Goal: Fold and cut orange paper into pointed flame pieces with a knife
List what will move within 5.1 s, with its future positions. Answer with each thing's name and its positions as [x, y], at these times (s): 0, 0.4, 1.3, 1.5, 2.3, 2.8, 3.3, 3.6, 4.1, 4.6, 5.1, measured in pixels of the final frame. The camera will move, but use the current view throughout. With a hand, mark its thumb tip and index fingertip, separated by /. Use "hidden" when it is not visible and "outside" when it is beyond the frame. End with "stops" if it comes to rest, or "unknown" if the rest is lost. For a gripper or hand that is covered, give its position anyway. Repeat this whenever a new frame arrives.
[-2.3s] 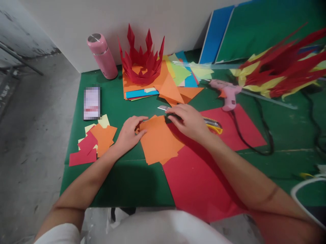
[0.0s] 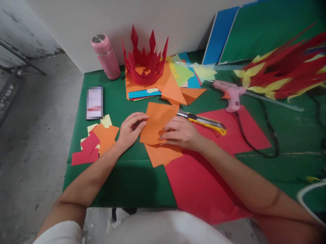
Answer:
orange paper sheet: [157, 123] [159, 123] [164, 119] [165, 118] [165, 116] [166, 116] [155, 109] stops
left hand: [146, 121]/[148, 119] [158, 135]/[160, 121] [157, 129]/[147, 117] [155, 128]/[147, 120] [156, 127]/[151, 126] [157, 131]/[157, 130] [153, 125]/[150, 122] stops
right hand: [160, 140]/[160, 139] [155, 131]/[167, 133] [156, 125]/[156, 122] [157, 124]/[158, 120] [157, 123]/[160, 121] [159, 121]/[160, 120] [155, 128]/[157, 129] [150, 135]/[155, 139] [150, 135]/[160, 141] [149, 137]/[159, 140] [151, 135]/[155, 137]

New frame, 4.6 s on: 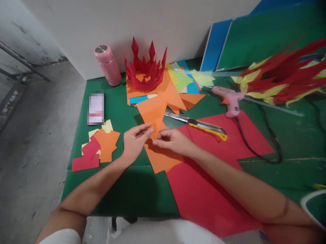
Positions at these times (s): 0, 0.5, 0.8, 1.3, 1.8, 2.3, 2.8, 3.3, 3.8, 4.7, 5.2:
orange paper sheet: [153, 114] [154, 114] [155, 115] [160, 117] [159, 118] [162, 117] [162, 118] [159, 111] [163, 139] [157, 141] [158, 142]
left hand: [154, 129]/[151, 125] [153, 129]/[151, 126] [155, 131]/[154, 127] [157, 134]/[157, 130] [155, 135]/[155, 125] [158, 139]/[158, 124] [156, 138]/[155, 123] [148, 133]/[145, 129] [140, 128]/[147, 129] [145, 127]/[148, 127] [156, 138]/[160, 133]
right hand: [150, 142]/[160, 146] [152, 140]/[156, 142] [152, 138]/[155, 140] [158, 127]/[156, 127] [155, 136]/[151, 128] [157, 134]/[156, 131] [185, 103]/[187, 110] [169, 124]/[170, 116] [169, 134]/[164, 135] [170, 142]/[161, 141] [168, 143]/[162, 142]

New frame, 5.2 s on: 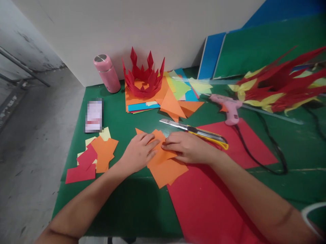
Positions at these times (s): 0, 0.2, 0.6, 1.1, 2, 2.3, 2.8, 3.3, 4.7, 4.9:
orange paper sheet: [157, 150] [155, 149] [155, 149] [154, 147] [156, 142] stops
left hand: [156, 146]/[159, 140] [143, 135]/[146, 131] [144, 136]/[149, 133] [146, 139]/[151, 136] [150, 140]/[156, 137] [151, 141]/[157, 142] stops
right hand: [168, 151]/[162, 150] [170, 151]/[162, 150] [168, 152]/[162, 149] [168, 150]/[162, 150] [157, 138]/[168, 139] [157, 138]/[168, 139] [159, 140]/[166, 139] [163, 140]/[168, 140] [169, 142]/[167, 146] [171, 145]/[165, 149]

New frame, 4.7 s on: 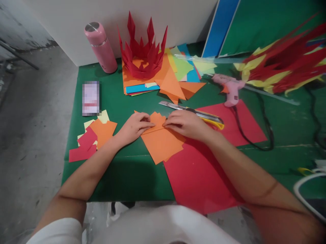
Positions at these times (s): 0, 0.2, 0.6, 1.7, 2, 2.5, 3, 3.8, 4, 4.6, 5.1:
yellow utility knife: [194, 113] [194, 113] [194, 113] [194, 113] [191, 113] [188, 119] [189, 117] [193, 122] [193, 123] [196, 123] [190, 124]
right hand: [166, 124]/[164, 128] [169, 127]/[162, 131] [158, 133]/[152, 135] [177, 126]/[175, 130] [182, 116]/[181, 113] [180, 118]/[173, 117] [182, 117]/[173, 116] [180, 122]/[170, 124] [180, 122]/[170, 125] [184, 124]/[174, 126] [178, 126]/[169, 129]

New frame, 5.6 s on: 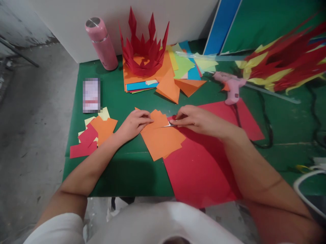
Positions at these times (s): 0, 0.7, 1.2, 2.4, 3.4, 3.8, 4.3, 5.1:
orange paper sheet: [155, 123] [155, 123] [155, 124] [153, 124] [152, 123] [155, 125] [162, 108] [170, 90]
yellow utility knife: [188, 122] [188, 123] [187, 123] [179, 128] [184, 117] [189, 121] [189, 121] [178, 117]
orange paper strip: hidden hidden hidden hidden hidden hidden [133, 103] [109, 123]
left hand: [150, 121]/[154, 123] [147, 120]/[154, 124] [147, 120]/[154, 123] [146, 120]/[154, 123] [153, 130]/[155, 115] [146, 120]/[152, 122] [134, 109]/[130, 95] [138, 129]/[134, 120]
right hand: [177, 124]/[168, 126] [176, 125]/[167, 126] [175, 126]/[168, 128] [166, 127]/[158, 130] [177, 114]/[169, 111] [160, 128]/[152, 119] [184, 101]/[175, 103] [171, 114]/[170, 114]

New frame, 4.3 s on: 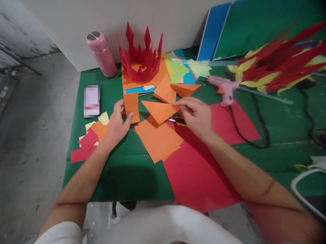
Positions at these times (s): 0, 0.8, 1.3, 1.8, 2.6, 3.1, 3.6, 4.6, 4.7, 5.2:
orange paper sheet: [160, 111] [167, 95] stops
orange paper sheet: [159, 139] [159, 139] [156, 141] [158, 130] [152, 132] [156, 134] [159, 131] stops
orange paper strip: [132, 108] [109, 127] stops
left hand: [133, 113]/[129, 100] [138, 133]/[133, 124] [141, 129]/[141, 122] [143, 121]/[137, 115] [148, 125]/[142, 114] [151, 127]/[144, 116] [153, 135]/[148, 120] [153, 133]/[145, 126] stops
right hand: [181, 104]/[172, 107] [169, 118]/[169, 118] [164, 121]/[156, 114] [163, 118]/[165, 109] [151, 140]/[148, 130] [154, 131]/[149, 128] [152, 125]/[161, 129] [152, 125]/[151, 124] stops

